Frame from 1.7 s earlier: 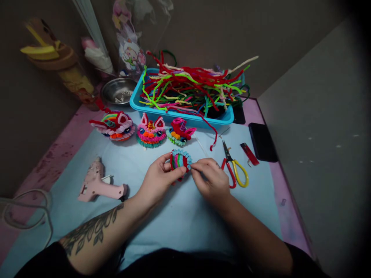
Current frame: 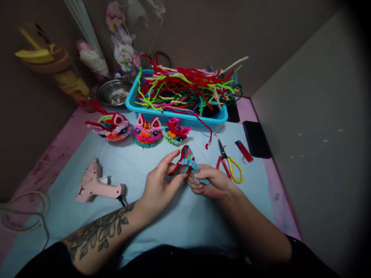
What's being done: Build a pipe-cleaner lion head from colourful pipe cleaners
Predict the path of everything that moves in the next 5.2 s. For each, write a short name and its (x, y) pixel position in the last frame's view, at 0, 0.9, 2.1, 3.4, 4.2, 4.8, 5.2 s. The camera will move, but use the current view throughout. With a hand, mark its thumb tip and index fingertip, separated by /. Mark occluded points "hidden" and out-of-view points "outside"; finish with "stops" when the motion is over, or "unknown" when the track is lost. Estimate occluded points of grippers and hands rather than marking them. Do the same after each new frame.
left hand: (186, 175)/(178, 152) (186, 166)/(172, 148) (186, 171)/(189, 172) (184, 168)/(177, 164) (187, 171)/(180, 168) (185, 169)/(178, 164) (187, 168)/(180, 162)
right hand: (193, 178)/(195, 179) (190, 169)/(191, 167) (191, 173)/(189, 171) (198, 165)/(201, 163) (193, 164)/(201, 164) (194, 164)/(199, 164) (198, 165)/(203, 168)

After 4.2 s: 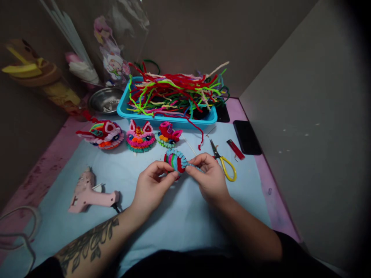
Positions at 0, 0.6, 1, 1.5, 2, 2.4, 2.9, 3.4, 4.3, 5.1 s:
striped pipe-cleaner lion head with light blue trim: (176, 161) (174, 162) (177, 168) (177, 171) (174, 169) (175, 165) (174, 163) (176, 165) (175, 165) (175, 162)
left hand: (179, 174)/(173, 172) (177, 171)/(171, 167) (179, 171)/(173, 165) (181, 176)/(175, 164) (179, 174)/(173, 162) stops
right hand: (185, 167)/(193, 165) (186, 167)/(191, 166) (190, 167)/(195, 169) (192, 172)/(186, 177) (187, 173)/(180, 176) (188, 169)/(188, 168) (185, 168)/(185, 165) (189, 167)/(183, 164) (187, 166)/(185, 164) (186, 165)/(192, 161)

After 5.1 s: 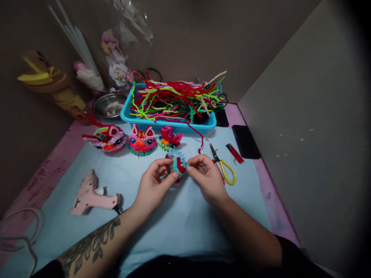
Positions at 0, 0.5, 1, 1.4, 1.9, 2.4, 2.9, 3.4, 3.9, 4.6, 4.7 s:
left hand: (180, 173)/(173, 163) (178, 175)/(173, 166) (181, 175)/(175, 166) (182, 176)/(175, 167) (178, 172)/(166, 156) (183, 172)/(176, 163) (173, 165)/(171, 162) (176, 168)/(175, 163) (175, 166)/(174, 162) (170, 164)/(170, 160) (170, 164)/(171, 160)
right hand: (187, 168)/(192, 164) (185, 170)/(193, 167) (187, 169)/(186, 167) (187, 169)/(185, 170) (190, 167)/(189, 165) (186, 170)/(180, 166) (199, 162)/(192, 156) (198, 163)/(189, 159) (200, 163)/(192, 157) (190, 166)/(186, 163) (190, 166)/(185, 162)

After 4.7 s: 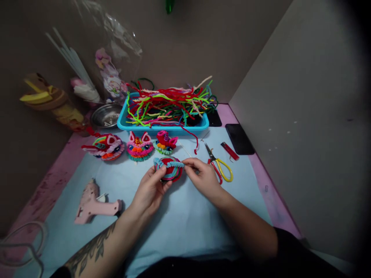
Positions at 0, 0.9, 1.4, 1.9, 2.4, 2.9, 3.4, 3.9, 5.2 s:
left hand: (167, 167)/(168, 163) (171, 171)/(170, 164) (171, 174)/(170, 165) (171, 173)/(171, 164) (172, 173)/(170, 164) (171, 172)/(170, 164) (167, 170)/(166, 163) (162, 167)/(166, 160) (175, 173)/(172, 164)
right hand: (187, 167)/(181, 164) (185, 166)/(184, 164) (186, 164)/(186, 162) (186, 167)/(185, 170) (187, 166)/(187, 169) (190, 165)/(187, 166) (188, 167)/(181, 163) (190, 166)/(185, 166) (185, 171)/(180, 174)

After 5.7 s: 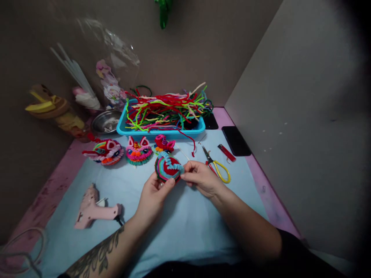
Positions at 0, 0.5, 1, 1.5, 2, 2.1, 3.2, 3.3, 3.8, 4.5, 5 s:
left hand: (175, 180)/(172, 169) (175, 177)/(173, 170) (174, 176)/(174, 171) (172, 175)/(174, 172) (176, 176)/(176, 172) (176, 176)/(176, 173) (169, 173)/(168, 166) (170, 174)/(169, 166) (169, 173)/(169, 167) (160, 171)/(158, 167) (167, 181)/(161, 161)
right hand: (179, 176)/(186, 174) (180, 174)/(184, 165) (180, 173)/(183, 164) (182, 169)/(183, 163) (182, 171)/(185, 161) (183, 171)/(186, 161) (183, 167)/(184, 159) (183, 166)/(185, 159) (179, 169)/(181, 171) (183, 166)/(185, 167) (181, 166)/(182, 165)

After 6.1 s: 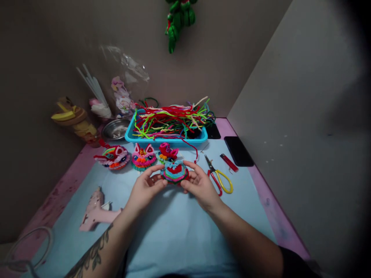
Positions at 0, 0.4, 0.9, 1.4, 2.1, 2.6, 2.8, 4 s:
striped pipe-cleaner lion head with light blue trim: (174, 171) (176, 174) (176, 178) (176, 177) (175, 177) (174, 176) (174, 176) (170, 179)
left hand: (168, 181)/(164, 167) (170, 184)/(167, 171) (174, 190)/(172, 174) (173, 185)/(170, 173) (172, 185)/(169, 175) (169, 186)/(167, 169) (167, 187)/(164, 168) (174, 183)/(173, 181)
right hand: (180, 183)/(183, 163) (181, 185)/(181, 166) (180, 186)/(178, 167) (182, 182)/(176, 166) (182, 182)/(175, 169) (184, 183)/(179, 165) (182, 185)/(180, 163) (179, 186)/(172, 172)

